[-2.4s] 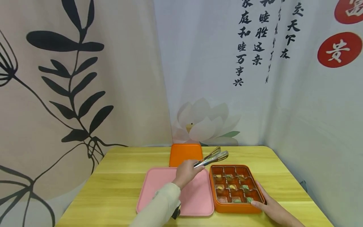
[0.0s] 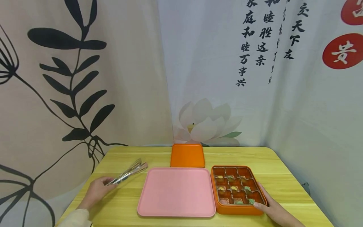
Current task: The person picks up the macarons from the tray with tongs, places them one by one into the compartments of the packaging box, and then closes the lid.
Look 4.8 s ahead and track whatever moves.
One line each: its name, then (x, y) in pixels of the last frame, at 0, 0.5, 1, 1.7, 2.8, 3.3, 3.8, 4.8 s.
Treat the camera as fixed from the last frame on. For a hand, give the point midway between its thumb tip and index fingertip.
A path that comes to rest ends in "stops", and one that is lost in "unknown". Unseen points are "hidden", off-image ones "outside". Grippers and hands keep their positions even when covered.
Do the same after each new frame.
left hand: (113, 182) (111, 185) (110, 185) (115, 174) (144, 155) (163, 151) (171, 152) (170, 156)
right hand: (253, 190) (253, 190) (254, 190) (254, 189) (237, 154) (219, 146) (204, 149) (197, 156)

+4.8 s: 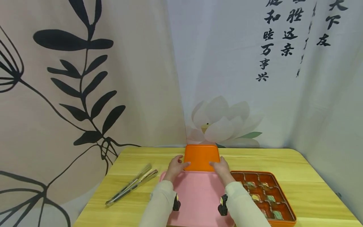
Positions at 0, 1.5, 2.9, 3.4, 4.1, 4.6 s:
orange square box lid: (202, 158) (201, 157) (205, 152) (205, 153) (213, 159) (222, 159)
left hand: (183, 159) (181, 160) (183, 158) (182, 154) (189, 157) (197, 155)
right hand: (212, 159) (216, 158) (222, 157) (222, 155) (230, 154) (239, 152)

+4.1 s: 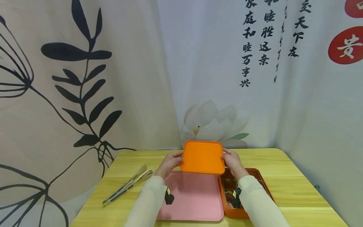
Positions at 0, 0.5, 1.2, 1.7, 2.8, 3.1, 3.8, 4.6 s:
orange square box lid: (203, 157) (211, 156) (214, 151) (219, 148) (224, 146) (225, 150) (228, 154) (234, 163)
left hand: (181, 156) (189, 154) (193, 149) (198, 147) (203, 148) (204, 151) (205, 151) (211, 164)
right hand: (219, 152) (227, 150) (227, 145) (234, 144) (241, 143) (243, 147) (246, 152) (252, 166)

